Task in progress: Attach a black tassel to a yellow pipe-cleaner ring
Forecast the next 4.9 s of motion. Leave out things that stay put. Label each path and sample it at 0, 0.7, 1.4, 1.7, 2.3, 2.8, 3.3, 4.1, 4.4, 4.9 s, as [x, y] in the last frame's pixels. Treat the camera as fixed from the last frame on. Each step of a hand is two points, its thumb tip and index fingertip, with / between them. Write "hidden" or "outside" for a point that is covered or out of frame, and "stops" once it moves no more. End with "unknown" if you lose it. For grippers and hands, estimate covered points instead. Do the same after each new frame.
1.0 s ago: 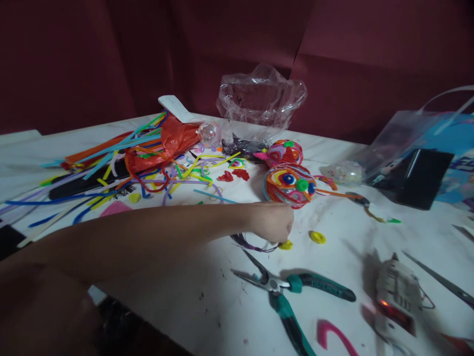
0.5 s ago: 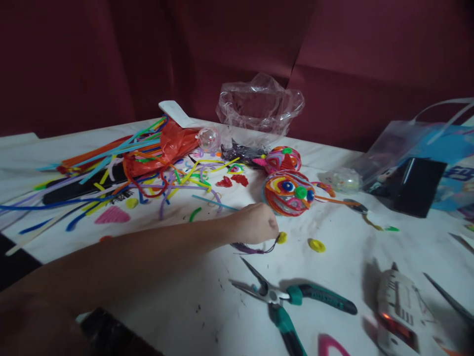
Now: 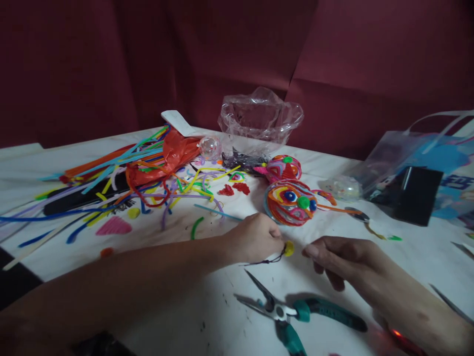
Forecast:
black tassel: [256, 262] [268, 262] [273, 264] [273, 264] [272, 266] [268, 264] [265, 254] [271, 254] [295, 251] [284, 258]
yellow pipe-cleaner ring: [288, 249] [293, 255] [290, 259] [290, 256] [289, 259] [289, 254] [295, 235] [312, 213] [309, 214] [302, 219]
left hand: [282, 244]/[276, 254] [287, 245]/[281, 251] [283, 245]/[285, 253] [285, 243]/[288, 249] [286, 259]/[283, 255] [282, 252]/[283, 249] [290, 236]/[287, 233] [314, 201]/[309, 209] [310, 218]/[311, 215] [302, 225]/[303, 220]
right hand: [303, 246]/[315, 273] [291, 249]/[305, 271] [287, 252]/[291, 264] [287, 252]/[289, 263] [282, 257]/[295, 269] [292, 247]/[288, 268] [294, 242]/[297, 253] [323, 219]/[317, 233] [316, 219]/[311, 231] [308, 225]/[303, 237]

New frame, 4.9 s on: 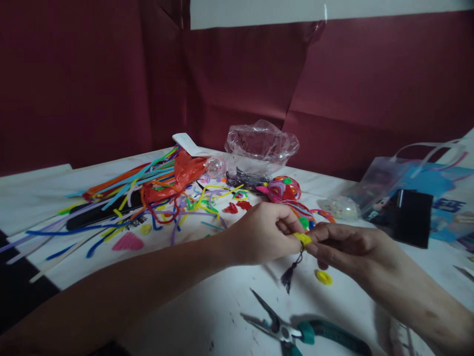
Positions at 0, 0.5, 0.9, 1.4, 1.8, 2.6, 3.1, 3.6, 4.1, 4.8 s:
black tassel: [289, 274] [278, 277] [282, 279] [278, 269] [282, 268] [288, 295] [286, 284] [270, 264] [253, 267] [237, 237]
yellow pipe-cleaner ring: [303, 239] [299, 241] [302, 241] [297, 240] [300, 246] [304, 252] [302, 244] [283, 230] [268, 221] [250, 211]
left hand: [303, 245]/[303, 240] [295, 245]/[296, 244] [291, 224]/[285, 233] [302, 229]/[294, 246] [297, 244]/[291, 248] [312, 250]/[299, 255] [303, 243]/[301, 245] [285, 227]/[278, 227] [270, 217]/[267, 218] [250, 210]/[251, 211]
right hand: [306, 245]/[304, 255] [302, 245]/[301, 257] [310, 244]/[310, 257] [312, 246]/[299, 240] [307, 246]/[300, 248] [303, 253]/[305, 261] [307, 242]/[310, 262] [272, 245]/[286, 260] [252, 254]/[267, 274] [322, 225]/[321, 232]

